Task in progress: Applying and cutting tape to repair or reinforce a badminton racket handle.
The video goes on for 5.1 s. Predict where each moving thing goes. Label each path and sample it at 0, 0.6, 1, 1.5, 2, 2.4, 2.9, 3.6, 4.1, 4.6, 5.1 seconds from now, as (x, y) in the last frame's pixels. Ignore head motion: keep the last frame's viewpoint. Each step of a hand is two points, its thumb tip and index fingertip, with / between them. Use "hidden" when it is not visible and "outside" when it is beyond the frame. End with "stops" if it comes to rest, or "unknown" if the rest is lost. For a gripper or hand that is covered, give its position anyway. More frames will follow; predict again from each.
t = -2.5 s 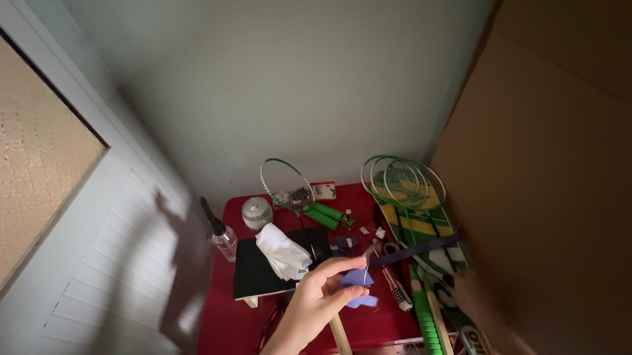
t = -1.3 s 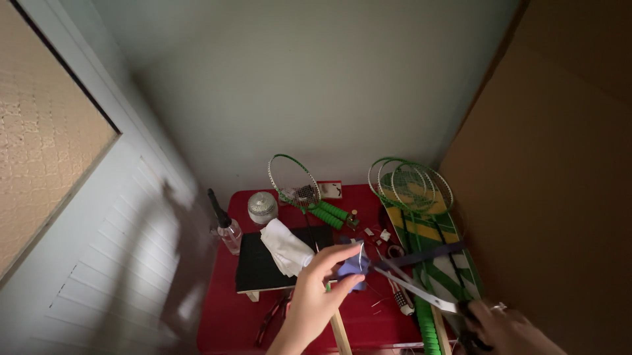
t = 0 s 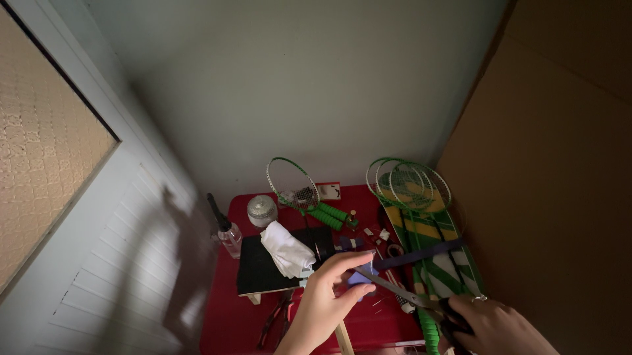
black-handled scissors: (425, 303) (420, 306) (419, 305) (419, 305) (418, 304) (419, 304) (416, 307) (407, 317) (418, 305) stops
purple grip tape: (363, 275) (364, 277) (366, 278) (369, 280) (368, 281) (370, 281) (368, 283) (362, 283) (359, 287) (365, 290) (364, 302)
clear plastic backing film: (372, 261) (372, 261) (376, 263) (379, 265) (376, 264) (376, 258) (374, 265) (370, 274) (376, 269) stops
left hand: (372, 289)/(372, 254) (373, 292)/(372, 255) (376, 295)/(376, 258) (377, 297)/(378, 259) (377, 296)/(377, 257) (378, 298)/(380, 260) (378, 299)/(367, 247) (371, 297)/(353, 239) (368, 299)/(354, 241) (366, 307)/(354, 250) (366, 294)/(369, 266)
right hand: (458, 329)/(455, 310) (446, 343)/(454, 322) (451, 336)/(450, 311) (439, 340)/(451, 322) (443, 335)/(454, 320) (448, 340)/(452, 322) (445, 335)/(450, 321) (439, 340)/(425, 346) (453, 327)/(434, 332) (450, 326)/(433, 320) (449, 333)/(435, 321)

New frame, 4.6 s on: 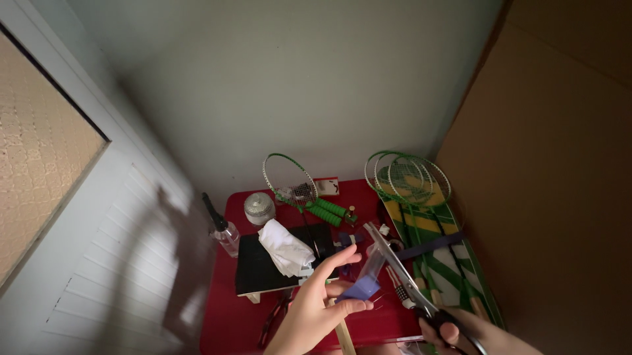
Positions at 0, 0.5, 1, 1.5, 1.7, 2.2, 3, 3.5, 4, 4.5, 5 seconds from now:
black-handled scissors: (417, 295) (420, 298) (441, 297) (468, 292) (460, 292) (469, 297) (458, 298) (448, 291) (440, 287) (435, 286) (431, 285)
purple grip tape: (362, 288) (362, 300) (361, 295) (354, 293) (359, 296) (355, 298) (366, 298) stops
clear plastic backing film: (373, 264) (377, 266) (371, 259) (356, 265) (366, 273) (363, 274) (370, 276) (368, 274) (369, 272) stops
left hand: (363, 305)/(351, 247) (363, 292)/(366, 263) (360, 282)/(365, 280) (350, 274)/(354, 271) (353, 277)/(358, 273) (350, 277)/(355, 271) (362, 279)/(368, 274) (360, 277)/(364, 271) (361, 275)/(367, 268) stops
right hand: (450, 320)/(432, 314) (449, 327)/(435, 315) (465, 336)/(457, 301) (498, 313)/(497, 307) (492, 312)/(499, 311) (506, 317)/(512, 308) (483, 311)/(501, 316) (477, 305)/(495, 311) (469, 308)/(479, 300) (467, 309)/(475, 299) (469, 309)/(471, 290)

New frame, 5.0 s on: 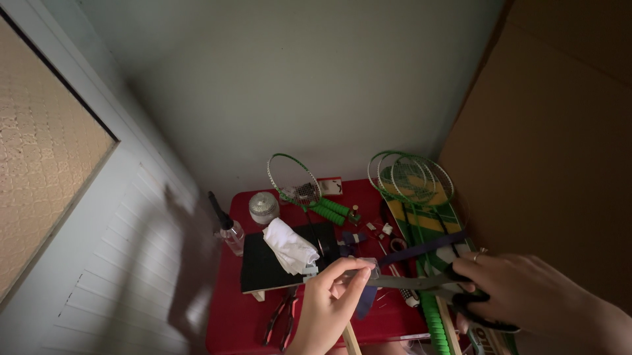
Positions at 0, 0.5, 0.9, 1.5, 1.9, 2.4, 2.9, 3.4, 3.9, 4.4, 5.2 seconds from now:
black-handled scissors: (433, 284) (427, 283) (423, 283) (426, 283) (431, 287) (435, 290) (436, 299) (436, 300) (434, 302) (437, 299) (481, 295)
purple grip tape: (367, 297) (369, 298) (369, 297) (370, 299) (371, 298) (375, 295) (376, 287) (378, 289) (377, 290) (377, 288) (365, 282)
clear plastic backing film: (373, 268) (375, 268) (374, 268) (376, 269) (374, 268) (377, 270) (373, 258) (377, 261) (375, 261) (379, 256) (383, 273)
left hand: (366, 275)/(372, 267) (369, 275)/(375, 268) (368, 273)/(374, 266) (370, 276)/(376, 270) (369, 275)/(375, 269) (366, 277)/(376, 267) (377, 296)/(367, 248) (379, 296)/(370, 242) (378, 296)/(370, 241) (379, 296)/(371, 239) (361, 296)/(348, 240)
right hand: (470, 308)/(473, 290) (461, 309)/(457, 279) (456, 309)/(451, 273) (456, 312)/(458, 278) (465, 318)/(471, 289) (467, 315)/(477, 300) (464, 320)/(460, 319) (463, 327)/(453, 317) (465, 321)/(456, 316) (462, 320)/(459, 321) (473, 289)/(478, 291)

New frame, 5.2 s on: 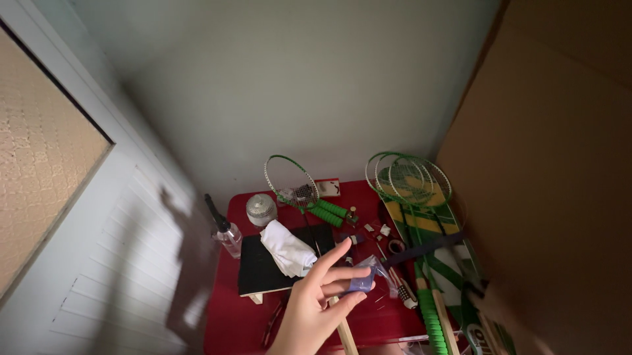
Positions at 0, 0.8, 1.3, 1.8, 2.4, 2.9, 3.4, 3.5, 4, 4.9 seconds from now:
black-handled scissors: (478, 294) hidden hidden (449, 264) stops
purple grip tape: (363, 282) (360, 287) (352, 294) (363, 286) (366, 285) (354, 280) (357, 276) (356, 276) (368, 281) (358, 276)
clear plastic backing film: (381, 273) (376, 277) (370, 280) (419, 207) hidden hidden hidden hidden hidden hidden
left hand: (360, 296)/(346, 241) (363, 303)/(348, 239) (360, 303)/(341, 240) (357, 315)/(325, 247) (359, 305)/(333, 258) (360, 299)/(318, 240) (352, 301)/(331, 256) (343, 296)/(326, 256) (331, 308)/(325, 277) (356, 301)/(361, 299)
right hand: (470, 289)/(475, 290) (391, 278)/(373, 250) (369, 283)/(361, 273) (440, 210)/(432, 204) (414, 237)/(407, 221) (406, 219)/(408, 214) (360, 282)/(359, 287) (359, 286)/(357, 291) (376, 271)/(358, 276) (362, 256)/(348, 266)

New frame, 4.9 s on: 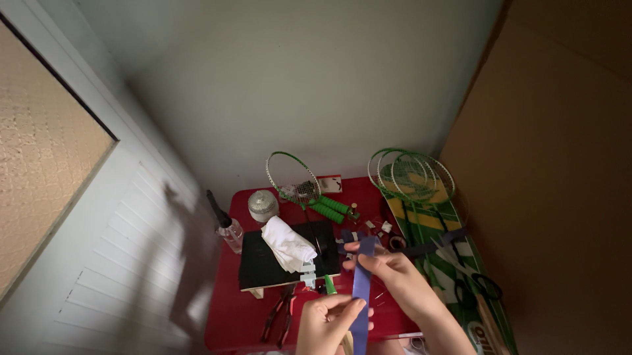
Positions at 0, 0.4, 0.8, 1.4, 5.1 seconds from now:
left hand: (360, 304)/(365, 302) (356, 300)/(366, 297) (368, 289)/(372, 291) (361, 297)/(366, 293) unknown
right hand: (366, 258)/(352, 269) (366, 266)/(350, 278) (367, 262)/(355, 275) (365, 246)/(348, 250) unknown

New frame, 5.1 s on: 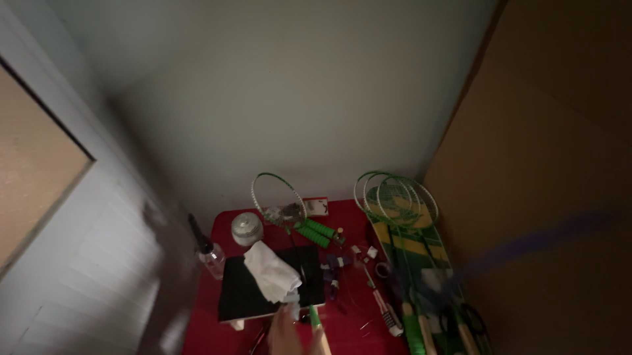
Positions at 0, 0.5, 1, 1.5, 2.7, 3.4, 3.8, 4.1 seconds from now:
purple grip tape: hidden (422, 298) (384, 305) (326, 289) (317, 290) (318, 291) (323, 298) (326, 310)
green badminton racket with wooden handle: (301, 268) (301, 268) (264, 184) (296, 169) (301, 179) (310, 180) (321, 182) (324, 186)

